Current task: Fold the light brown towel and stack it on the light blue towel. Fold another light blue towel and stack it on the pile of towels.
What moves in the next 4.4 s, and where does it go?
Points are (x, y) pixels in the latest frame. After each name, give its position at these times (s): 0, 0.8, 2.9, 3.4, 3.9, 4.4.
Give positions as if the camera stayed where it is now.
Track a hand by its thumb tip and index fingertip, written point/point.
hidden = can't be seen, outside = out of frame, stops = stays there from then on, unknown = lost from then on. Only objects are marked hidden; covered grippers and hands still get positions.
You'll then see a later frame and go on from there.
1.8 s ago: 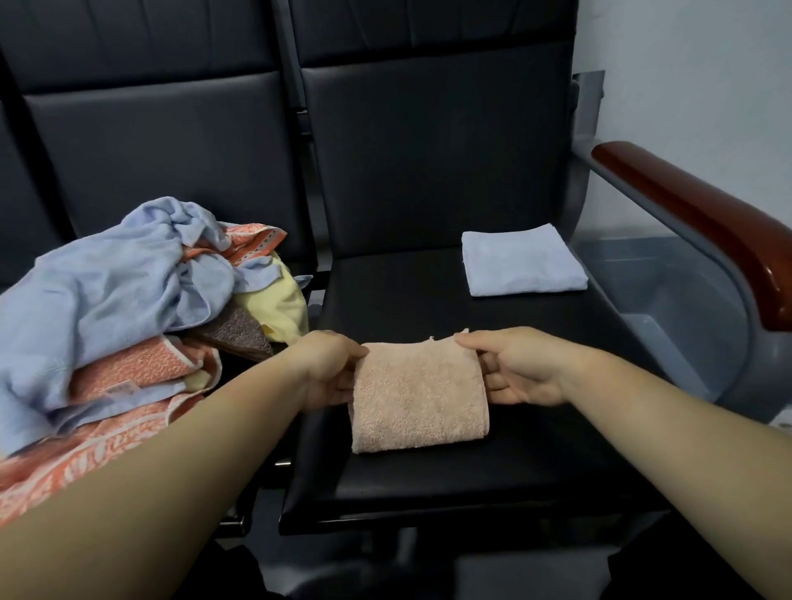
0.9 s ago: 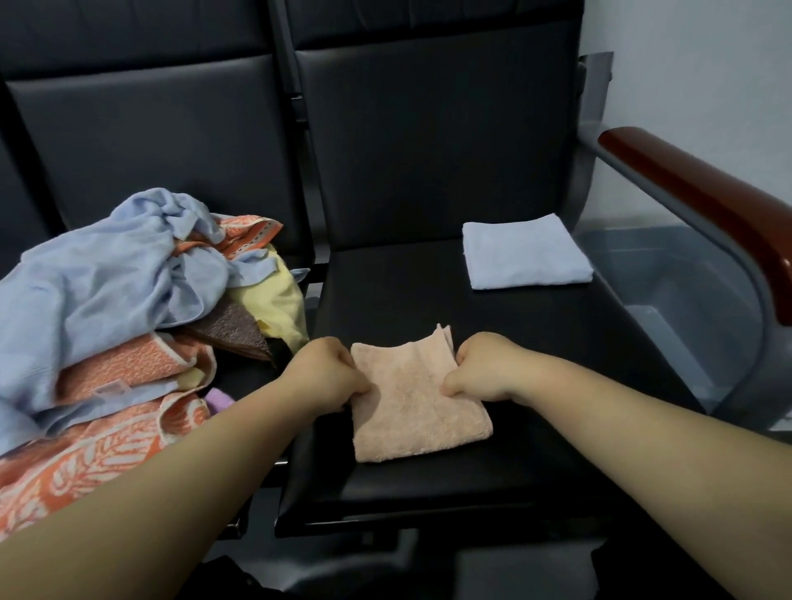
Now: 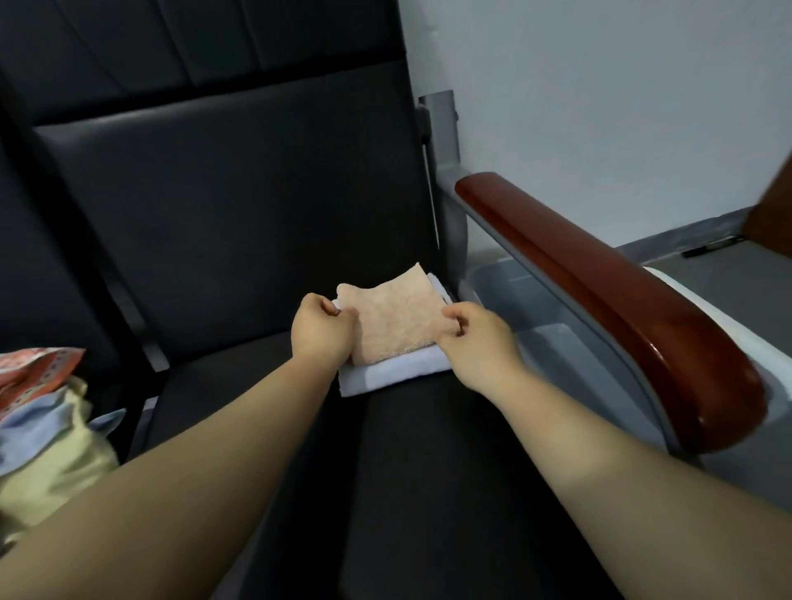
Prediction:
light blue towel: outside outside (212, 422) (357, 471) (317, 473) (331, 467)
left hand: (346, 309)/(335, 313) outside (46, 489)/(54, 483) (279, 550)/(292, 513) (198, 490)/(179, 486) (245, 560)/(221, 577)
right hand: (444, 326)/(443, 303) outside (6, 355)/outside (258, 444)/(270, 469) (311, 472)/(332, 433) (297, 430)/(297, 410)

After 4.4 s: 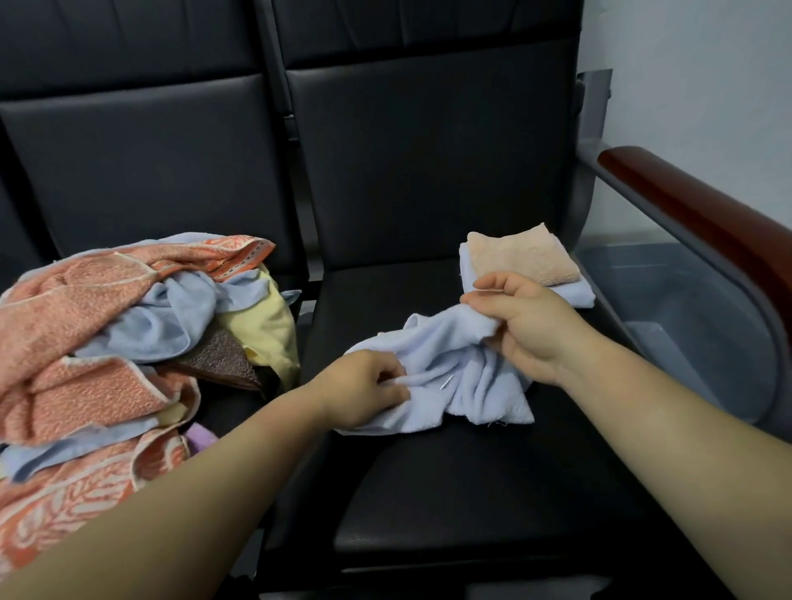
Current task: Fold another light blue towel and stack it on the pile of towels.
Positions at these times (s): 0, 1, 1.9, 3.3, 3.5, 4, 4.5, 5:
light blue towel: (443, 369) (408, 395) (415, 389) (418, 366) (428, 358) (427, 347) (422, 343) (423, 341)
left hand: (403, 390)/(388, 394) (381, 317)/(387, 327) (392, 319)/(403, 335) (383, 328)/(383, 315) (381, 348)/(380, 339) (378, 359)/(378, 346) (376, 366)/(362, 352) (380, 372)/(370, 345)
right hand: (467, 301)/(470, 286) (411, 386)/(410, 345) (445, 368)/(421, 329) (441, 369)/(455, 359) (446, 333)/(443, 322) (444, 325)/(447, 329) (448, 321)/(445, 324) (470, 315)/(476, 334)

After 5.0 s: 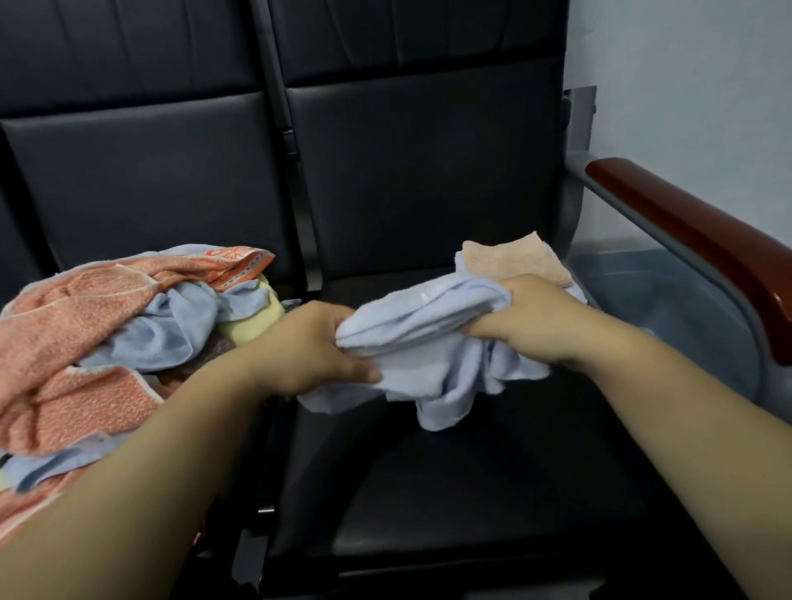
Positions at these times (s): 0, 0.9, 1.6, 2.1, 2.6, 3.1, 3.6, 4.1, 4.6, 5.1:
light blue towel: (423, 344) (395, 332) (393, 298) (381, 297) (361, 190) (392, 387) (402, 425) (405, 426) stops
left hand: (382, 375)/(371, 349) (354, 303)/(354, 282) (277, 235)/(270, 221) (289, 261)/(287, 226) (264, 214)/(255, 215) (344, 412)/(320, 398) (351, 401)/(334, 405) (340, 391)/(318, 384) (343, 366)/(333, 366) (333, 346)/(325, 357)
right hand: (468, 319)/(473, 338) (454, 364)/(456, 344) (510, 250)/(508, 240) (481, 245)/(468, 221) (456, 186)/(460, 182) (466, 404)/(481, 390) (475, 424)/(487, 403) (461, 363)/(482, 378) (492, 355)/(502, 353) (511, 346)/(512, 352)

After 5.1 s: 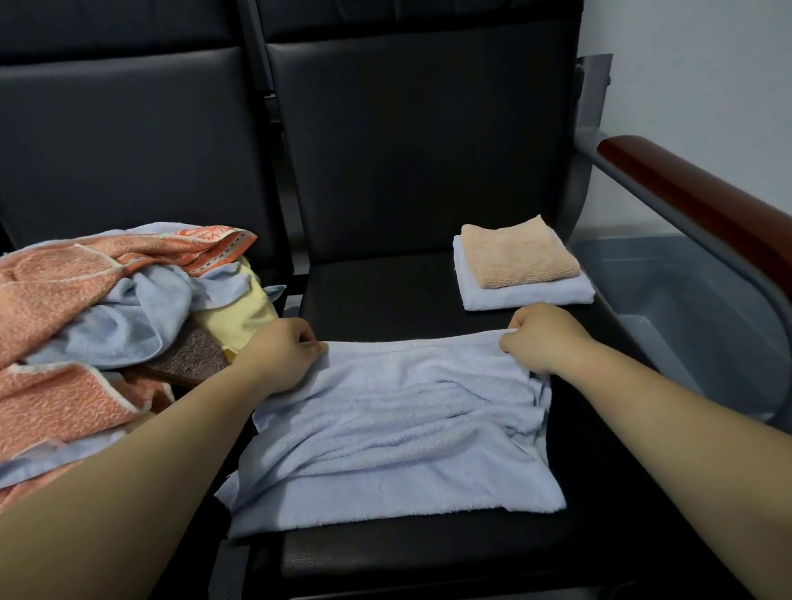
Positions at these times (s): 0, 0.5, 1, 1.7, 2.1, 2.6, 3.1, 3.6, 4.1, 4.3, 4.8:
light blue towel: (402, 427) (402, 428) (396, 416) (312, 206) (360, 351) (385, 431) (387, 413) (446, 416) (440, 401) stops
left hand: (321, 338)/(312, 350) (312, 347)/(296, 348) (254, 332)/(252, 347) (35, 112)/(66, 141) (195, 354)/(190, 372) (224, 420)/(225, 427) (263, 377)/(273, 389) (309, 355)/(310, 370) (316, 340)/(309, 356) (316, 347)/(310, 353) (393, 373)/(383, 377)
right hand: (514, 340)/(515, 346) (505, 348)/(522, 348) (519, 321)/(530, 344) (506, 57)/(489, 69) (502, 307)/(493, 325) (497, 378)/(503, 389) (463, 346)/(471, 362) (557, 325)/(562, 352) (542, 303)/(545, 324) (537, 307)/(545, 326) (511, 354)/(508, 354)

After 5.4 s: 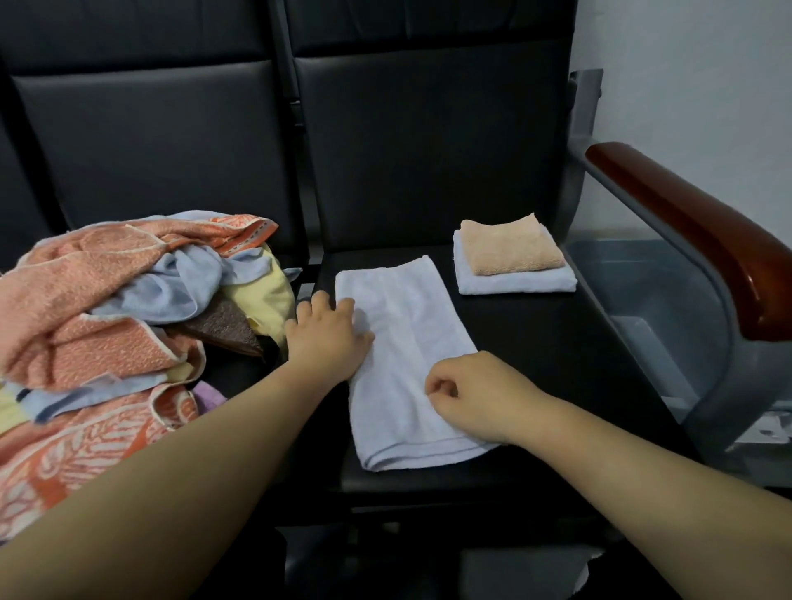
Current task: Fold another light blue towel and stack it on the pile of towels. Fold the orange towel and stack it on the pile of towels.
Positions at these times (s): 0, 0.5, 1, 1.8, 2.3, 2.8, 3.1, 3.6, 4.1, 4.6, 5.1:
light blue towel: (406, 361) (406, 362) (393, 340) (375, 366) (377, 365) (391, 323) (473, 240) (499, 250) (505, 242) stops
orange towel: (74, 287) (74, 287) (74, 287) (74, 287) (74, 287) (74, 287) (74, 287) (74, 287) (74, 287) (74, 287) (153, 288)
left hand: (369, 333)/(348, 306) (365, 451)/(392, 424) (346, 372)/(339, 376) (300, 323)/(298, 322) (315, 340)/(297, 351) (333, 296)/(330, 308) (416, 218)/(415, 228) (460, 238)/(447, 243) (329, 251)/(309, 244) (64, 282)/(36, 275) (34, 220)/(44, 241)
right hand: (438, 389)/(426, 394) (437, 390)/(425, 400) (442, 403)/(456, 405) (422, 315)/(421, 297) (417, 329)/(439, 343) (439, 293)/(449, 292) (524, 214)/(532, 215) (540, 230)/(563, 238) (406, 256)/(421, 242) (154, 267)/(159, 261) (98, 290)/(109, 248)

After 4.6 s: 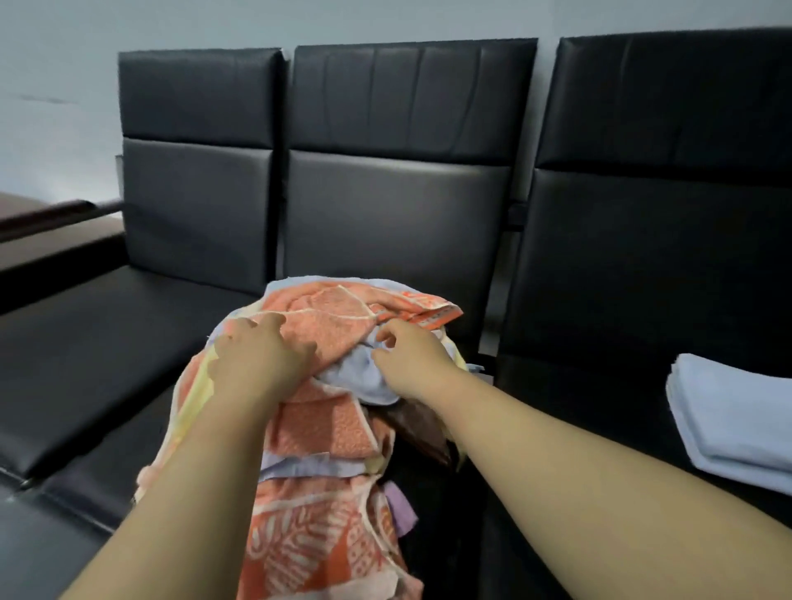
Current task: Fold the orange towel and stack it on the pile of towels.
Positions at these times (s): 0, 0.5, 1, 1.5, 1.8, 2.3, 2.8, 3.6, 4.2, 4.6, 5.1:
orange towel: (319, 340) (326, 345) (419, 376) (530, 349) (667, 396) (649, 476) (668, 488) (689, 548) (694, 537) (714, 545) (707, 527)
left hand: (306, 342)/(282, 327) (321, 292)/(322, 313) (407, 304)/(410, 332) (540, 349)/(545, 362) (652, 393)/(652, 400) (609, 466)/(600, 431) (623, 476)/(629, 458) (681, 461)/(663, 483) (600, 447)/(589, 449) (670, 526)/(630, 485) (687, 462)/(662, 446)
right hand: (381, 348)/(380, 338) (343, 365)/(345, 317) (449, 306)/(436, 310) (604, 213)/(564, 221) (742, 252)/(711, 249) (666, 540)/(658, 528) (704, 507)/(684, 497) (702, 568)/(693, 496) (736, 547)/(745, 538) (732, 547)/(748, 546) (745, 573)/(774, 568)

